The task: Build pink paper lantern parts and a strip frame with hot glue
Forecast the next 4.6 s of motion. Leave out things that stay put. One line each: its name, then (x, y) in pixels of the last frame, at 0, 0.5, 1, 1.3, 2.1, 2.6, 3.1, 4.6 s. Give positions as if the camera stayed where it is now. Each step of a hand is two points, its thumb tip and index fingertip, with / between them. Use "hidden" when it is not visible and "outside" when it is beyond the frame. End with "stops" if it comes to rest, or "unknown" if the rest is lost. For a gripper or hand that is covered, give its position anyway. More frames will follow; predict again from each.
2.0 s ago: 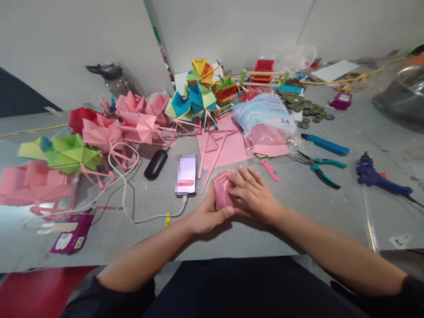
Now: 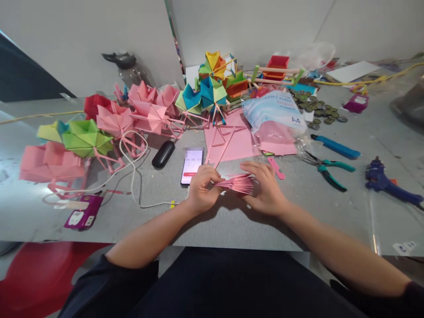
pink folded paper lantern piece: (236, 184) (234, 189) (241, 195) (244, 185) (248, 188) (248, 186) (233, 178) (233, 165)
left hand: (230, 184)/(224, 187) (235, 192)/(228, 194) (227, 187)/(230, 190) (230, 185)/(230, 186) (237, 194)/(231, 189) (237, 183)/(237, 180) (228, 173)/(225, 171) (228, 179)/(225, 179)
right hand: (240, 191)/(239, 174) (246, 191)/(239, 189) (237, 198)/(242, 192) (239, 189)/(243, 185) (249, 195)/(246, 187) (242, 190)/(244, 180) (246, 186)/(238, 170) (241, 181)/(244, 183)

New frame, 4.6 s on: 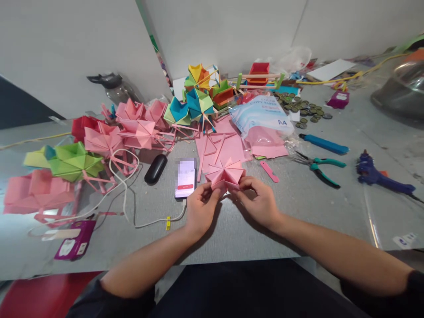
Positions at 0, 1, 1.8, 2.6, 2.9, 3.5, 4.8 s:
pink folded paper lantern piece: (225, 174) (221, 173) (230, 191) (237, 200) (233, 205) (226, 186) (229, 191)
left hand: (221, 189)/(218, 189) (207, 189)/(205, 185) (225, 207)/(228, 200) (221, 204)/(230, 186) (221, 203)/(229, 191) (219, 185)/(219, 178) (224, 194)/(226, 183)
right hand: (234, 190)/(237, 192) (240, 205)/(239, 200) (244, 202)/(234, 205) (244, 193)/(238, 186) (242, 184)/(241, 183) (241, 180)/(243, 178) (378, 166)/(375, 162)

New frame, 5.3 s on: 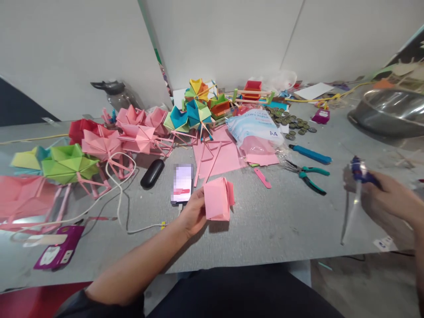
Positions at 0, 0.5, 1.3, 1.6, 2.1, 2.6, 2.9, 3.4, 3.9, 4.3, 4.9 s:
pink folded paper lantern piece: (218, 199) (219, 195) (223, 192) (226, 195) (223, 193) (220, 191) (223, 194) (225, 195) (220, 191) (219, 190) (228, 200)
blue hot glue gun: (364, 174) (285, 183) (266, 180) (265, 182) (266, 189) (268, 197) (269, 192) (271, 187) (269, 196) (270, 200) (276, 196)
left hand: (217, 194)/(219, 189) (217, 195)/(220, 188) (224, 197)/(219, 188) (226, 203)/(221, 191) (223, 200)/(218, 188) (219, 195)/(214, 186) (223, 200)/(218, 188) (225, 201)/(220, 191) (220, 196)/(215, 188) (218, 194)/(213, 187) (226, 208)/(223, 195)
right hand: (356, 166)/(368, 182) (290, 195)/(282, 181) (269, 198)/(263, 199) (265, 198)/(267, 200) (261, 203)/(271, 205) (270, 216)/(255, 203) (267, 209)/(258, 203) (266, 200)/(269, 203) (265, 209)/(270, 207) (269, 218)/(252, 201) (275, 212)/(266, 206)

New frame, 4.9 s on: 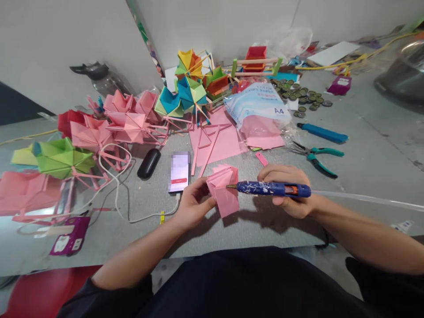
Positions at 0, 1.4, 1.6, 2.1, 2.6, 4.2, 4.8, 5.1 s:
pink folded paper lantern piece: (224, 189) (215, 185) (217, 186) (221, 191) (218, 189) hidden (213, 182) (214, 182)
blue hot glue gun: (272, 189) (269, 193) (270, 191) (272, 184) (271, 189) (268, 193) (267, 198) (265, 204)
left hand: (221, 198)/(219, 184) (209, 191)/(207, 180) (209, 192)/(209, 179) (217, 196)/(222, 179) (211, 193)/(212, 182) unknown
right hand: (273, 203)/(265, 195) (268, 208)/(265, 197) (270, 208)/(250, 188) (268, 199)/(264, 194) (267, 201)/(270, 197) (268, 206)/(270, 202) (268, 212)/(265, 203) (268, 221)/(256, 206)

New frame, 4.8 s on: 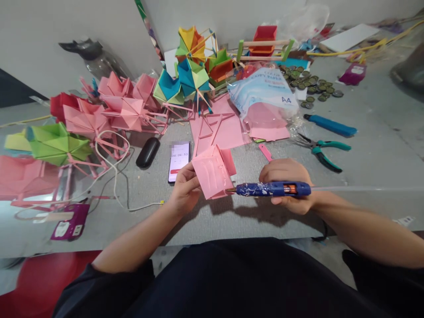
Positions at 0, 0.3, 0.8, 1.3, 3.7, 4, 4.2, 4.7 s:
pink folded paper lantern piece: (214, 172) (214, 173) (216, 175) (214, 174) (205, 178) (207, 179) (208, 180) (216, 181)
blue hot glue gun: (272, 189) (270, 195) (270, 198) (273, 193) hidden (385, 157) stops
left hand: (207, 177)/(207, 167) (208, 179)/(206, 167) (210, 181)/(209, 170) (206, 179)/(206, 168) (193, 175)/(204, 164) unknown
right hand: (271, 204)/(267, 195) (270, 212)/(258, 197) (266, 215)/(265, 202) (270, 209)/(272, 198) unknown

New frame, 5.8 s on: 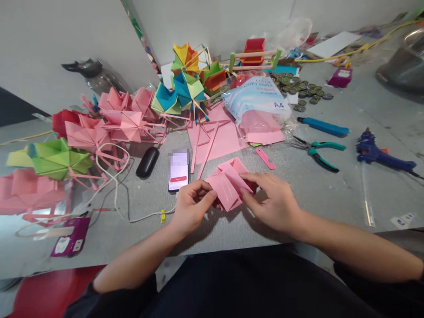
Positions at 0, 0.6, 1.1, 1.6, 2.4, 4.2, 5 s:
pink folded paper lantern piece: (229, 184) (226, 186) (224, 185) (220, 186) (218, 192) (243, 221) (231, 224)
left hand: (222, 193)/(214, 199) (222, 193)/(219, 200) (218, 190)/(219, 196) (209, 200)/(222, 195) (211, 200)/(218, 201) (215, 212)/(229, 200) (225, 214)/(228, 206)
right hand: (242, 189)/(235, 180) (235, 213)/(224, 192) (232, 218)/(222, 199) (235, 216)/(224, 204) (227, 210)/(221, 184) (234, 195)/(226, 199) (240, 226)/(246, 230)

